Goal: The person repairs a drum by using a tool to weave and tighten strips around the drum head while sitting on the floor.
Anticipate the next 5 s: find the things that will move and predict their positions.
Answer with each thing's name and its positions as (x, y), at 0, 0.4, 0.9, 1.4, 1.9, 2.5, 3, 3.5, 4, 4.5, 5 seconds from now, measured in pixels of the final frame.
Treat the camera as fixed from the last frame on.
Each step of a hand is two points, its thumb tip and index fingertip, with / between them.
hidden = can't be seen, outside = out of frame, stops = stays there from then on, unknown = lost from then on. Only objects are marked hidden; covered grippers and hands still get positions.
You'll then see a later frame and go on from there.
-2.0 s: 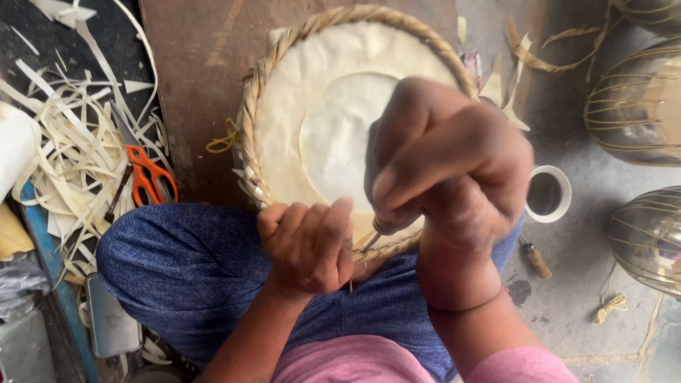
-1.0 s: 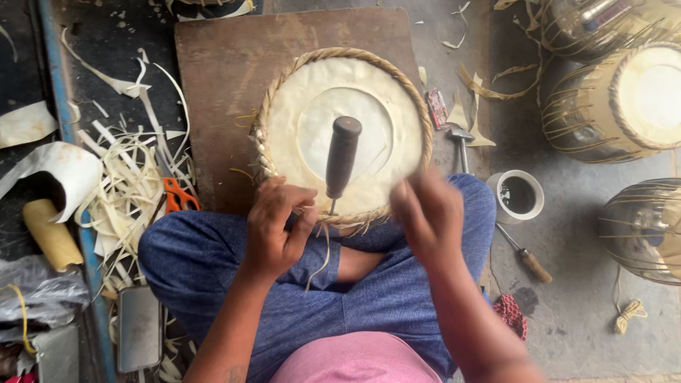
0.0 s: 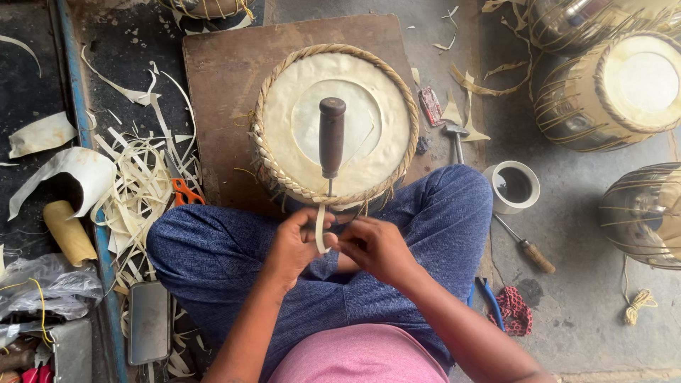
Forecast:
metal drum with cream skin head and braided rim: (335, 128) (335, 128) (335, 128) (335, 128) (335, 128) (346, 145) (347, 123) (350, 122) (345, 127) (351, 134) (341, 134)
awl with dark wooden handle: (331, 140) (331, 140) (331, 140) (331, 140) (333, 111) (416, 99) (386, 250) (366, 267) (366, 267) (366, 267) (384, 252)
cream hide lacing strip: (320, 229) (322, 223) (320, 223) (327, 222) (321, 216) (353, 203) (380, 156) (369, 185) (384, 196) (396, 185) (382, 176)
left hand: (335, 238)/(332, 221) (321, 221)/(324, 216) (327, 218)/(328, 215) (328, 220)/(323, 212) (321, 212)/(312, 205) (353, 219)/(364, 216) (349, 203)/(354, 187) (350, 207)/(348, 190) (359, 206)/(341, 196) (366, 215)/(357, 206) (367, 213)/(372, 200)
right hand: (340, 248)/(343, 240) (355, 225)/(352, 217) (345, 229)/(342, 221) (349, 217)/(350, 220) (322, 115)/(335, 87) (454, 30)/(417, 68) (343, 292)/(335, 278) (363, 199)/(366, 189) (363, 205)/(367, 193) (374, 186)/(382, 184) (364, 279)/(368, 258)

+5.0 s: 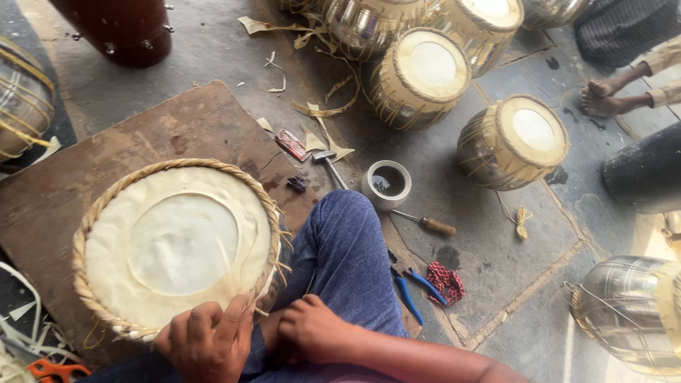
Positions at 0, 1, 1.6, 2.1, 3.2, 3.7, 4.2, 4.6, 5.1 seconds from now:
metal drum with cream skin head and braided rim: (179, 249) (166, 274) (163, 274) (154, 269) (134, 281) (137, 280) (147, 284) (140, 282) (143, 288)
awl with dark wooden handle: (279, 340) (255, 297) (151, 382) (290, 335) (307, 349) (309, 357) (305, 353) (302, 358) (297, 370)
left hand: (250, 305)/(246, 294) (252, 331)/(236, 309) (253, 331)/(236, 309) (240, 327)/(237, 321) (234, 325)/(226, 326) (240, 326)/(225, 325) (246, 332)/(232, 332) (243, 327)/(226, 327) (243, 341)/(226, 329)
right hand: (291, 360)/(285, 336) (298, 271)/(307, 249) outside (337, 363)/(298, 331) (335, 353)/(310, 317) (327, 357)/(308, 323) (324, 350)/(305, 309) (317, 362)/(299, 324) (316, 348)/(294, 329)

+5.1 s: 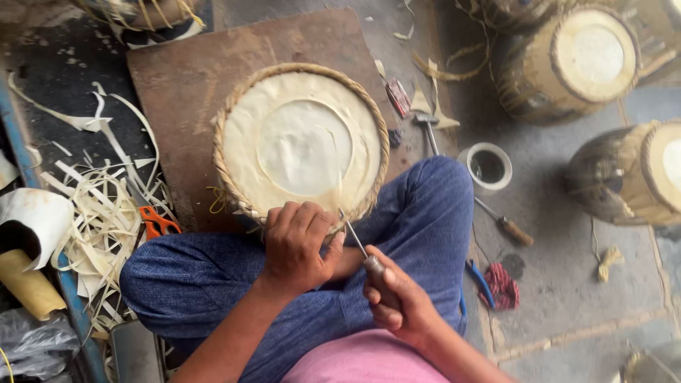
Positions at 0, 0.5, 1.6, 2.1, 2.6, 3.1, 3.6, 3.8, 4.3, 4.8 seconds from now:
metal drum with cream skin head and braided rim: (301, 149) (310, 160) (310, 160) (310, 160) (302, 159) (300, 156) (297, 144) (303, 148) (300, 151) (307, 158)
awl with dark wooden handle: (380, 280) (398, 297) (398, 297) (398, 297) (375, 277) (374, 275) (431, 304) (350, 277) (317, 283) (317, 283)
cream hide lacing strip: (338, 170) (338, 211) (352, 228) (355, 224) (326, 206) (328, 206) (332, 248) (332, 248) (331, 254) (328, 244)
left hand: (341, 237)/(332, 221) (342, 208)/(339, 205) (371, 249)/(361, 255) (371, 234)/(363, 242) (321, 211)/(309, 214) (331, 210)/(319, 211) (321, 214)/(314, 212) (313, 218)/(311, 217) (308, 236)/(305, 211) (308, 236)/(304, 215)
right hand: (390, 274)/(369, 252) (410, 229)/(387, 240) (381, 266)/(368, 230) (380, 245)/(380, 213) (360, 291)/(353, 245) (360, 289)/(353, 246) (427, 324)/(417, 292) (363, 274)/(345, 267) (339, 277)/(341, 291) (335, 248)/(336, 267)

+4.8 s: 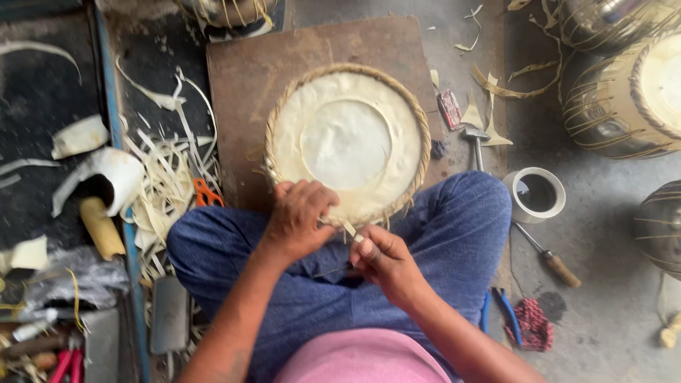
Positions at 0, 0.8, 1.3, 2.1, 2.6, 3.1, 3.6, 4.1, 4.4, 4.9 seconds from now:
metal drum with cream skin head and braided rim: (347, 147) (346, 144) (341, 140) (335, 132) (329, 130) (329, 128) (331, 129) (348, 136) (339, 146) (339, 146)
awl with dark wooden handle: (335, 272) (401, 262) (412, 159) (346, 170) (418, 231) (405, 263) (385, 272) (391, 278) (387, 288) (387, 288)
cream hide lacing strip: (352, 232) (375, 245) (375, 245) (375, 245) (375, 245) (375, 245) (375, 245) (375, 245) (367, 247) (371, 221)
left hand: (336, 222)/(335, 201) (320, 224)/(321, 197) (350, 226)/(350, 215) (352, 218)/(349, 211) (350, 213)/(351, 209) (353, 209)/(351, 210) (359, 214)/(356, 205) (368, 219)/(367, 204) (380, 197)/(376, 193) (353, 228)/(355, 219)
right hand: (360, 238)/(358, 258) (408, 280)/(396, 251) (468, 154)/(484, 126) (382, 208)/(393, 179) (431, 259)/(415, 226) (412, 288)/(408, 247) (383, 286)/(390, 248) (402, 274)/(386, 243) (412, 260)/(391, 246) (388, 241)/(373, 241)

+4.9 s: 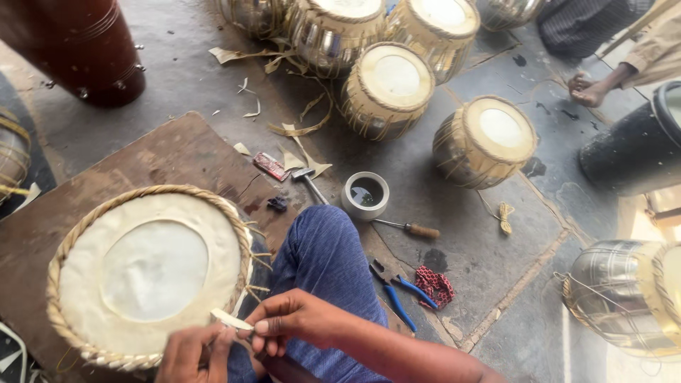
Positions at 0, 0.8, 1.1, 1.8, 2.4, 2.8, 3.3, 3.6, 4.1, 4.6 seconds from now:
metal drum with cream skin head and braided rim: (152, 277) (152, 277) (152, 277) (162, 267) (160, 266) (168, 267) (165, 261) (165, 259) (168, 261) (167, 268)
awl with dark wooden handle: (285, 368) (285, 368) (279, 357) (281, 353) (275, 354) (287, 338) hidden hidden hidden hidden
cream hide lacing strip: (231, 320) (241, 336) (224, 336) (189, 317) (196, 320) (234, 352) (234, 352) (217, 347) (215, 333) (197, 350)
left hand: (228, 333)/(225, 324) (226, 326)/(220, 333) (210, 320)/(198, 327) (205, 311)/(197, 317) (220, 309)/(211, 316) (227, 314)/(216, 317) (207, 326)/(206, 317) (200, 350)/(195, 324) (209, 337)/(203, 322) (204, 343)/(204, 326)
right hand: (257, 326)/(246, 335) (268, 333)/(269, 330) (276, 381)/(267, 338) (273, 371)/(265, 337) (267, 372)/(259, 335) (306, 362)/(281, 324) (268, 381)/(255, 382) (271, 355)/(267, 348) (237, 353)/(241, 356) (212, 337)/(220, 357)

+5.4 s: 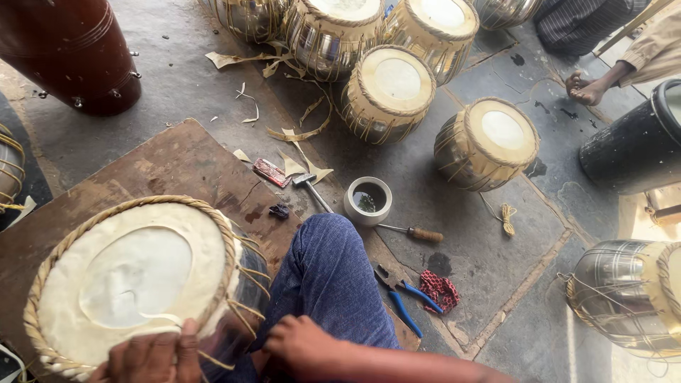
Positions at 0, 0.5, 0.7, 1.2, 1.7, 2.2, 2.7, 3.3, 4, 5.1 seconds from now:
metal drum with cream skin head and braided rim: (144, 285) (161, 278) (144, 290) (159, 283) (160, 282) (162, 277) (162, 276) (159, 288) (170, 280) (153, 301)
awl with dark wooden handle: hidden (270, 368) (278, 306) (263, 285) (259, 282) (251, 274) (241, 276) (254, 314) (259, 324) hidden
cream hide lacing strip: (170, 318) (126, 231) (126, 231) (126, 231) (126, 231) (126, 231) (126, 231) (194, 290) (248, 338) (179, 349)
left hand: (188, 331)/(175, 337) (169, 268)/(153, 268) (156, 258)/(142, 257) (190, 248)/(164, 242) (209, 242)/(166, 245) (194, 239)/(159, 245) (185, 237)/(153, 245) (182, 270)/(170, 274) (218, 329)/(222, 318) (229, 340)/(212, 334)
right hand: (275, 365)/(272, 354) (284, 382)/(263, 359) (281, 322)/(266, 292) (261, 298)/(250, 263) (254, 294)/(244, 258) (243, 291)/(232, 258) (236, 282)/(226, 252) (240, 344)/(211, 314) (270, 307)/(261, 315) (239, 332)/(209, 325)

